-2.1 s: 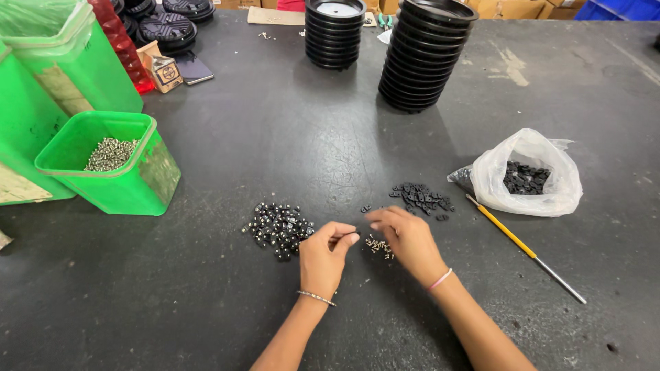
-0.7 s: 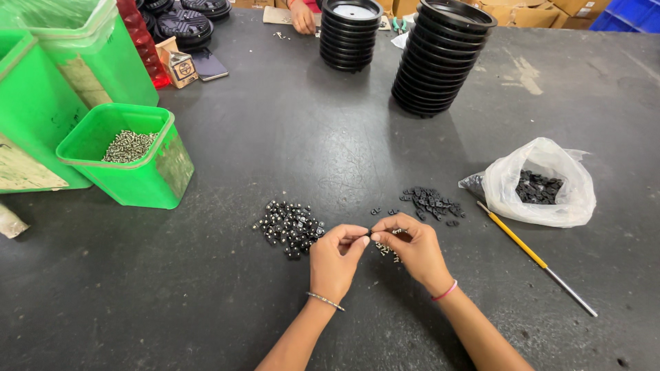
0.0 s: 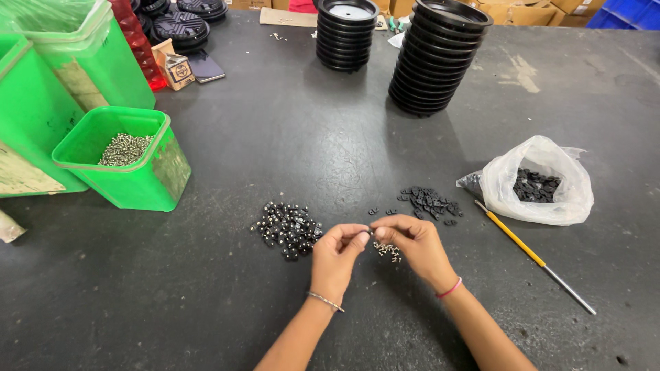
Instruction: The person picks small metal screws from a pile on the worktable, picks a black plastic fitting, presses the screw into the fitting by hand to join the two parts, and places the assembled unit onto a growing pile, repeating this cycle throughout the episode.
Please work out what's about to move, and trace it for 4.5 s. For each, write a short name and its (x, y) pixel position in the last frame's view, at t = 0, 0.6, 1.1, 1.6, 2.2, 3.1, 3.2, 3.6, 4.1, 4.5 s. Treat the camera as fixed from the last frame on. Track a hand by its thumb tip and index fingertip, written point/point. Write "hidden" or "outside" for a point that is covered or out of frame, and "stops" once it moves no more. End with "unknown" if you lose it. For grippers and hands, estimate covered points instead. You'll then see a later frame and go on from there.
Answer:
small black plastic fitting: (370, 231) (357, 228) (362, 229) (367, 235) hidden hidden hidden hidden hidden hidden
small black plastic fitting: (373, 211) (373, 211) (373, 211) (373, 211) (373, 211) (364, 235) (360, 231) (356, 230) (363, 233) (368, 238)
left hand: (366, 235)/(366, 230) (356, 234)/(359, 224) (360, 236)/(358, 231) (364, 241)/(364, 236) (292, 224)/(290, 221) (362, 238)/(357, 231) (358, 235)/(354, 229) (353, 234)/(353, 227) (359, 239)/(357, 233) (361, 241)/(361, 236)
right hand: (380, 231)/(375, 227) (380, 233)/(380, 226) (377, 231)/(374, 224) (374, 236)/(375, 231) (387, 220)/(377, 201) (375, 235)/(371, 230) (382, 235)/(376, 227) (382, 240)/(378, 236) (371, 239)/(372, 234) (373, 241)/(372, 234)

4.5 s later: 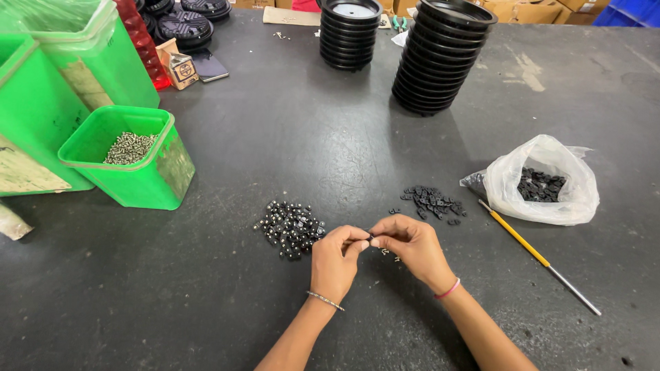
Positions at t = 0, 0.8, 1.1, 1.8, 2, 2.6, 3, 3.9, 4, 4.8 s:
small black plastic fitting: (371, 237) (356, 222) (355, 224) (358, 228) (359, 229) (363, 232) (368, 232) (375, 242) (375, 238) hidden
small metal screw: hidden hidden hidden hidden hidden (383, 232) (373, 231) (376, 243) (375, 238) hidden
left hand: (364, 241)/(364, 235) (355, 226)/(355, 224) (356, 228)/(357, 224) unknown
right hand: (376, 240)/(375, 233) (377, 250)/(378, 239) (380, 248)/(379, 241) (389, 245)/(384, 238) (385, 247)/(381, 240) (385, 235)/(387, 230) (382, 233)/(379, 226) (379, 240)/(378, 238) (385, 235)/(382, 230) (413, 222)/(416, 215)

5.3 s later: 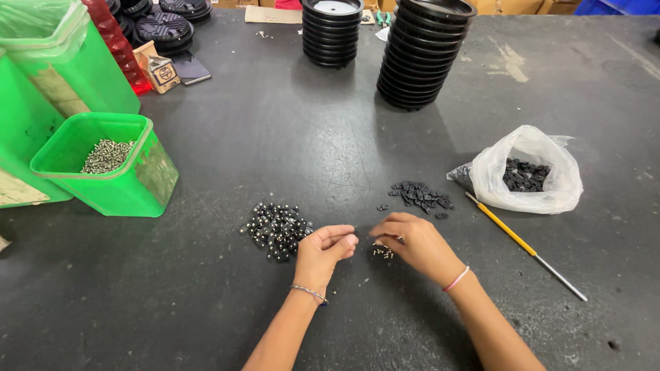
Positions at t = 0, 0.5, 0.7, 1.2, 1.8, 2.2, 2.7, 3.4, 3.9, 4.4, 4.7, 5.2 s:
right hand: (379, 242)/(373, 233) (378, 246)/(376, 239) (379, 245)/(377, 240) (381, 244)/(380, 239) (377, 236)/(379, 230) (372, 238)/(370, 230) (369, 239)/(367, 232) (372, 236)/(368, 231) (374, 252)/(378, 247) (374, 247)/(374, 242) (368, 237)/(370, 232) (370, 239)/(371, 232)

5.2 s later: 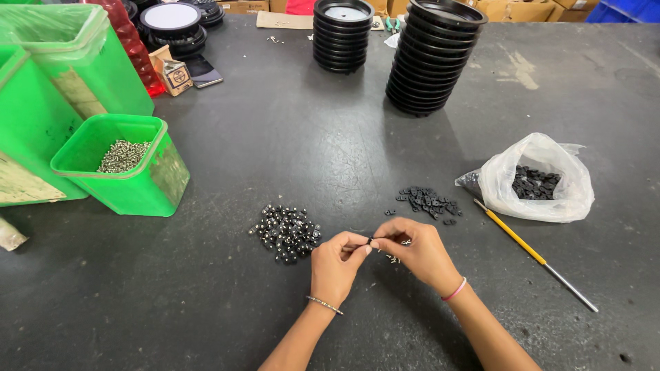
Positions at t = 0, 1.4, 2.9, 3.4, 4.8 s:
small black plastic fitting: hidden (427, 220) (360, 238) (361, 238) (371, 242)
left hand: (368, 247)/(366, 243) (349, 239)/(347, 231) (360, 244)/(358, 234) (359, 244)/(358, 235) (367, 246)/(366, 241)
right hand: (378, 243)/(378, 237) (428, 222)/(430, 215) (384, 258)/(379, 251) (389, 256)/(382, 251) (379, 246)/(373, 239)

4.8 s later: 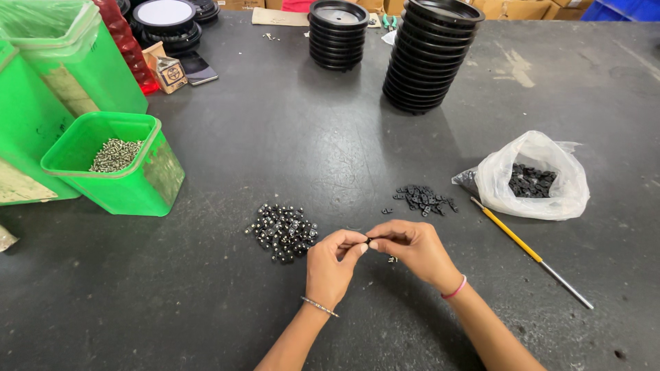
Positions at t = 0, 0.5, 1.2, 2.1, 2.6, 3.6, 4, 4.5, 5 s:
small black plastic fitting: (368, 241) (363, 231) (356, 228) (365, 235) (368, 239) hidden hidden hidden hidden
small metal screw: hidden hidden (383, 240) (369, 235) (370, 239) hidden hidden hidden hidden
left hand: (364, 245)/(363, 240) (360, 238)/(359, 231) (356, 236)/(358, 228) (363, 242)/(361, 237) (366, 245)/(365, 241) (314, 236)/(315, 227) (314, 228)/(311, 219) (326, 228)/(323, 221) (342, 241)/(352, 217)
right hand: (376, 244)/(370, 238) (394, 233)/(389, 219) (389, 245)/(386, 237) (376, 239)/(374, 234) (376, 241)/(373, 234) (433, 213)/(430, 203) (425, 213)/(423, 198) (380, 216)/(365, 207) (408, 215)/(403, 207)

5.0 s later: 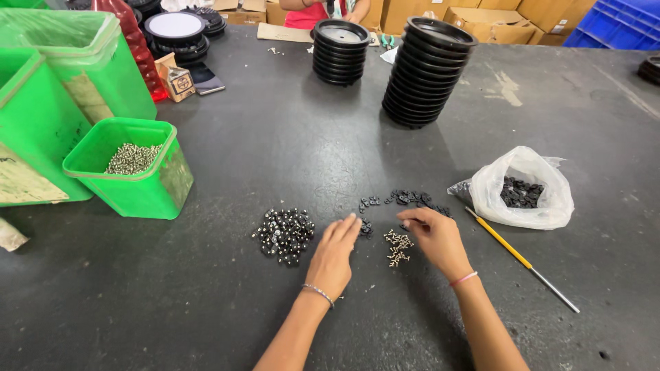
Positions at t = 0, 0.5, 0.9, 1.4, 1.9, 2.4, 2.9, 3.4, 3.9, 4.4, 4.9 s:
small black plastic fitting: hidden hidden (356, 243) (366, 243) (366, 244) (366, 244) (366, 242) (369, 245) (371, 249) (360, 236) (362, 241)
small metal screw: hidden hidden hidden hidden hidden (380, 231) (367, 242) (371, 245) (373, 250) hidden hidden
left hand: (345, 246)/(355, 223) (344, 243)/(344, 239) (353, 250)/(352, 241) (363, 248)/(364, 241) (365, 248)/(366, 243) (364, 247)/(365, 242) (363, 246)/(362, 243) (366, 250)/(365, 247) (367, 254)/(367, 250) (355, 239)/(356, 236) (359, 244)/(363, 238)
right hand: (407, 222)/(403, 214) (410, 232)/(407, 226) (395, 235)/(393, 227) (388, 240)/(388, 231) (387, 239)/(383, 230) (387, 232)/(386, 228) (374, 246)/(373, 240) (376, 246)/(375, 242) (377, 251)/(375, 247) (399, 240)/(396, 232) (390, 258)/(392, 254)

